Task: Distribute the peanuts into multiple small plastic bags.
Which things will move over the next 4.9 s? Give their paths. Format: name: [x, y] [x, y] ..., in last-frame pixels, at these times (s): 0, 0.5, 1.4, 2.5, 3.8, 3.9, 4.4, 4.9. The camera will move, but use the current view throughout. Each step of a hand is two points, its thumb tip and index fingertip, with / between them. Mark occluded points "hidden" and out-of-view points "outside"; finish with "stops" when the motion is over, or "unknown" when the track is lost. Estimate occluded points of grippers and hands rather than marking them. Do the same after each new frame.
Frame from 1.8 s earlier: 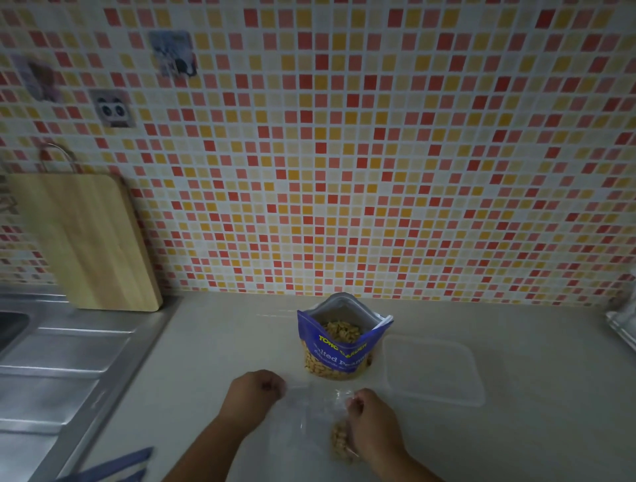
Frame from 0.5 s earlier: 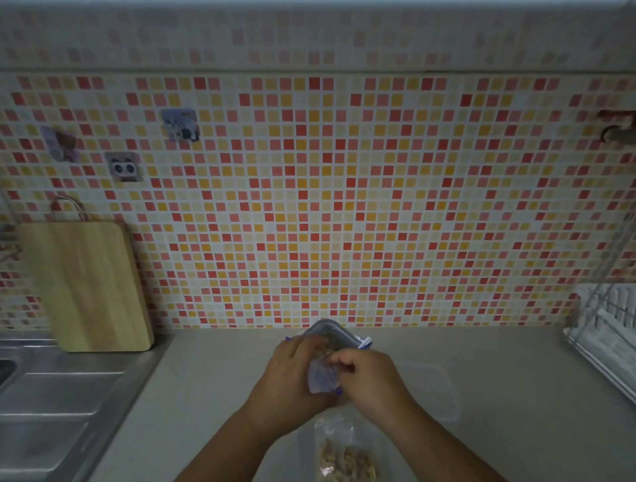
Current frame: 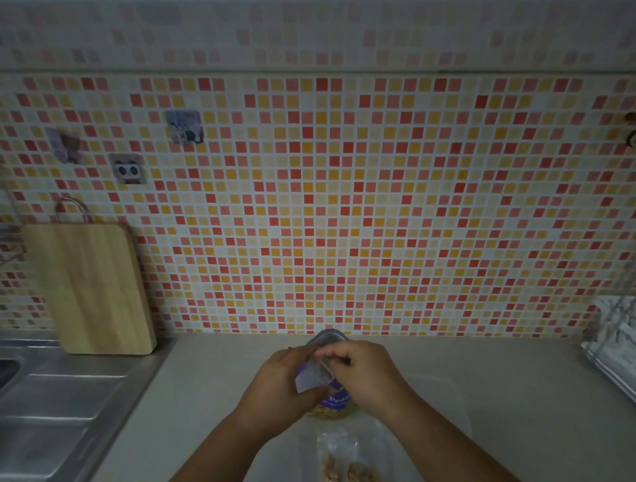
white plastic spoon: hidden hidden hidden [358, 352] [350, 354] [348, 357] [340, 368] [346, 357]
small clear zip bag: [313, 375] [302, 360] [303, 350] [297, 346] [300, 328] [304, 332] [311, 338] [293, 329]
left hand: [334, 383]/[329, 340] [321, 364]/[320, 351] [318, 348]/[315, 339] [312, 344]/[305, 318] [315, 318]/[308, 307] [316, 326]/[308, 315] [323, 331]/[315, 323] [307, 320]/[300, 310]
right hand: [329, 351]/[310, 346] [358, 360]/[356, 340] [348, 367]/[349, 345] [398, 349]/[399, 359] [358, 328]/[364, 316] [354, 350]/[357, 335] [349, 359]/[361, 354] [378, 358]/[379, 367]

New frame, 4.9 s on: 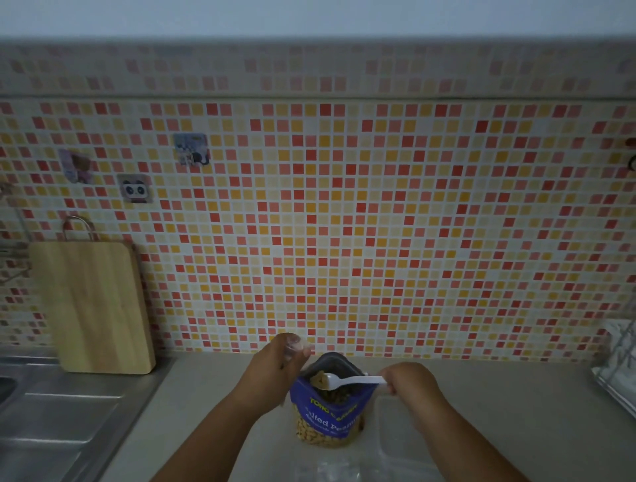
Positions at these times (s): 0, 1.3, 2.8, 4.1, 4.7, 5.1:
white plastic spoon: [348, 381] [348, 369] [365, 385] [365, 385] [365, 385] hidden
small clear zip bag: [294, 352] [299, 354] outside outside stops
small clear zip bag: hidden hidden hidden [292, 443] [318, 432] [314, 409]
left hand: [308, 343]/[301, 332] [301, 328]/[302, 319] [280, 469]/[285, 462] [298, 439]/[277, 444] [346, 460]/[336, 384] [331, 418]/[332, 382]
right hand: [381, 383]/[382, 392] [369, 340]/[368, 340] [323, 460]/[325, 469] [302, 431]/[299, 430] [331, 415]/[311, 410] [341, 381]/[321, 383]

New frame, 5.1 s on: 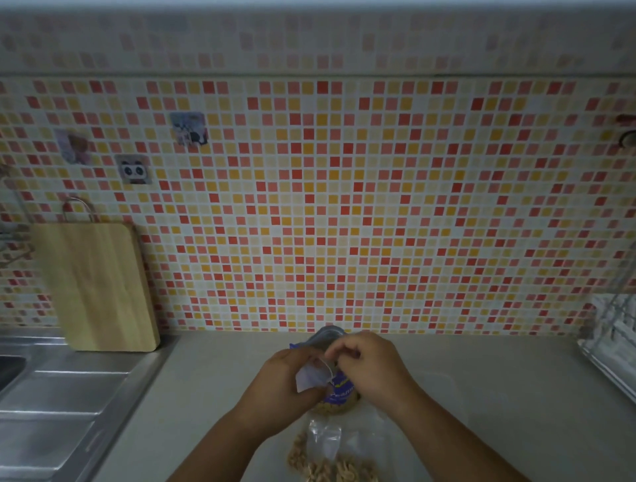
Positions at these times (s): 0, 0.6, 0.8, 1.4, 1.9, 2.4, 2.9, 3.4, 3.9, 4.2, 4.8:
white plastic spoon: hidden hidden hidden hidden [340, 357] [360, 342] [358, 326] [341, 284] [343, 313] [344, 327] [345, 350]
small clear zip bag: [314, 375] [307, 351] [307, 349] [302, 347] [288, 333] [304, 340] [327, 333] [318, 323] [307, 332] [308, 333] [299, 324]
left hand: [331, 382]/[331, 350] [322, 352]/[320, 340] [320, 349]/[319, 336] [314, 340]/[310, 330] [300, 323]/[299, 319] [321, 343]/[311, 316] [339, 340]/[326, 309] [329, 319]/[320, 304] [319, 329]/[311, 317] [320, 329]/[313, 317] [310, 317]/[307, 311]
right hand: [339, 349]/[321, 351] [353, 353]/[353, 330] [354, 349]/[351, 325] [332, 357]/[343, 353] [361, 346]/[361, 353] [393, 345]/[387, 339] [388, 321]/[380, 317] [363, 276]/[356, 265] [338, 361]/[342, 346] [334, 357]/[342, 352] [374, 354]/[369, 356]

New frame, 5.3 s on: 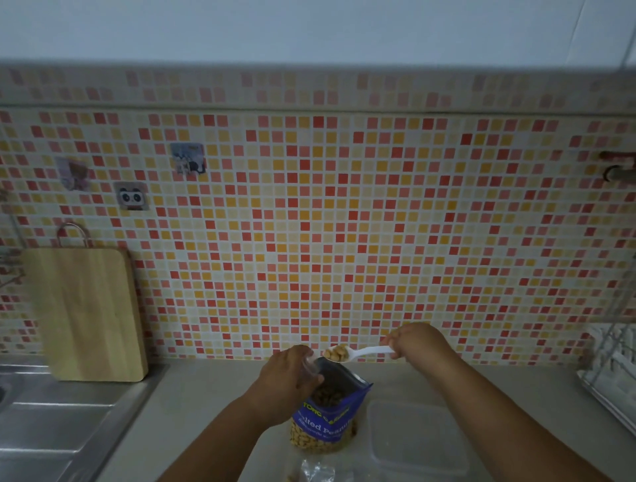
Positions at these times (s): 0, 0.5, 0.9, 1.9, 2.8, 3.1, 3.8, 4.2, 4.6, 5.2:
white plastic spoon: [359, 352] [325, 345] [332, 391] [358, 391] stops
small clear zip bag: [312, 366] [323, 356] [296, 360] [336, 361] [349, 378] [349, 375] outside outside outside outside
small clear zip bag: [317, 471] [317, 471] [317, 471] [317, 471] [317, 471] [317, 471] [317, 471] outside outside outside
left hand: [320, 371]/[312, 344] [336, 354]/[326, 337] [307, 334]/[306, 329] [317, 323]/[326, 329] [325, 320]/[336, 330] [320, 323]/[331, 332] [300, 424]/[304, 434] outside/[320, 463] outside/[291, 473] outside/[308, 466]
right hand: [397, 349]/[384, 341] [338, 326]/[331, 317] [353, 378]/[348, 358] [348, 323]/[344, 324] [359, 317]/[356, 327] [369, 320]/[368, 337] [374, 479]/outside outside outside outside/[363, 456]

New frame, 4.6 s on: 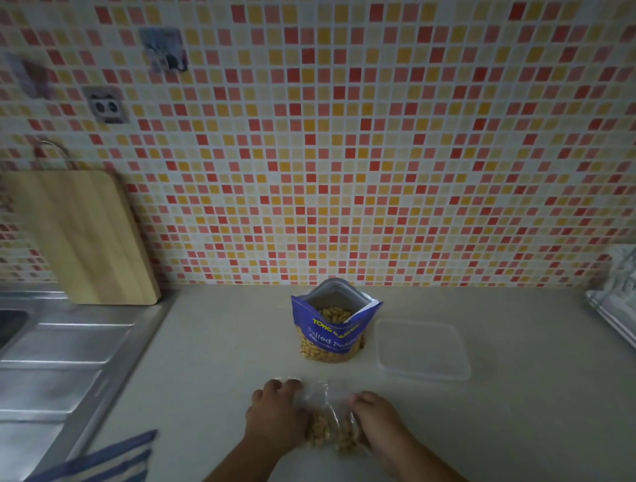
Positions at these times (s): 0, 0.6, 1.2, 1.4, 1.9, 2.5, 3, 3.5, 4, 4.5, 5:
small clear zip bag: [347, 425] [361, 431] [378, 437] stops
small clear zip bag: [317, 419] [323, 431] [312, 440] stops
small clear zip bag: hidden hidden [334, 392] [337, 383] [360, 308] [390, 307] [385, 304] [365, 415] [367, 424] [371, 441] outside
small clear zip bag: hidden hidden hidden hidden hidden hidden hidden hidden [338, 402] [338, 367] [365, 325]
left hand: [305, 408]/[303, 379] [323, 392]/[319, 373] [315, 389]/[318, 376] [328, 381]/[329, 363] [340, 278]/[349, 283] [376, 245]/[372, 248] [352, 251]/[354, 260] [324, 387]/[332, 378] [319, 386]/[320, 379] [322, 342]/[320, 345] [348, 290]/[356, 303]
right hand: [349, 399]/[348, 415] [356, 392]/[371, 365] [339, 375]/[339, 381] [347, 365]/[352, 372] [366, 280]/[372, 261] [372, 248]/[380, 258] [394, 254]/[396, 267] [373, 387]/[369, 391] [345, 400]/[351, 377] [355, 351]/[354, 366] [360, 287]/[362, 287]

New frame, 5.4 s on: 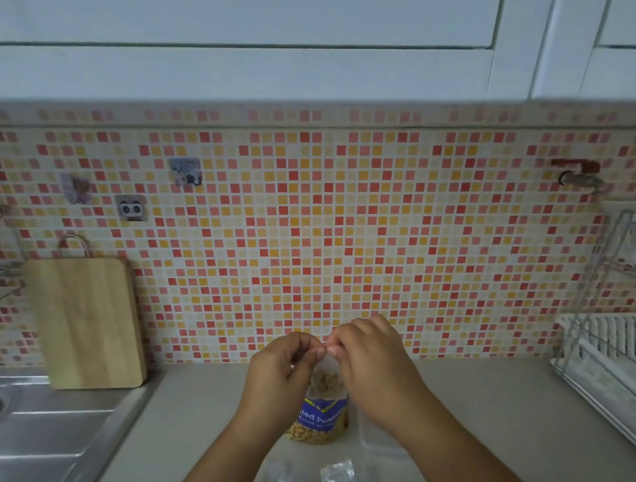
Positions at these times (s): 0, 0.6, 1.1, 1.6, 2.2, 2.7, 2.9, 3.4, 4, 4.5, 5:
small clear zip bag: outside outside outside outside outside outside outside outside outside [280, 448] [308, 410]
small clear zip bag: outside outside outside outside [295, 432] [309, 402] [311, 392] [312, 392] outside stops
small clear zip bag: [327, 373] [324, 373] [330, 459] outside stops
left hand: [320, 346]/[327, 358] [309, 341]/[314, 352] [299, 419]/[305, 414] outside [294, 405]/[291, 409] [308, 357]/[312, 366] [306, 354]/[313, 362] [304, 368]/[306, 374] [266, 475]/[256, 464] [277, 456]/[275, 449] [296, 382]/[299, 386]
right hand: [327, 341]/[327, 351] [357, 347]/[350, 353] [332, 439]/[333, 444] [329, 475]/[335, 450] [316, 405]/[313, 413] [319, 356]/[319, 361] [321, 354]/[321, 362] [331, 371]/[330, 383] [321, 465]/[316, 471] [293, 448]/[290, 437] [326, 380]/[322, 382]

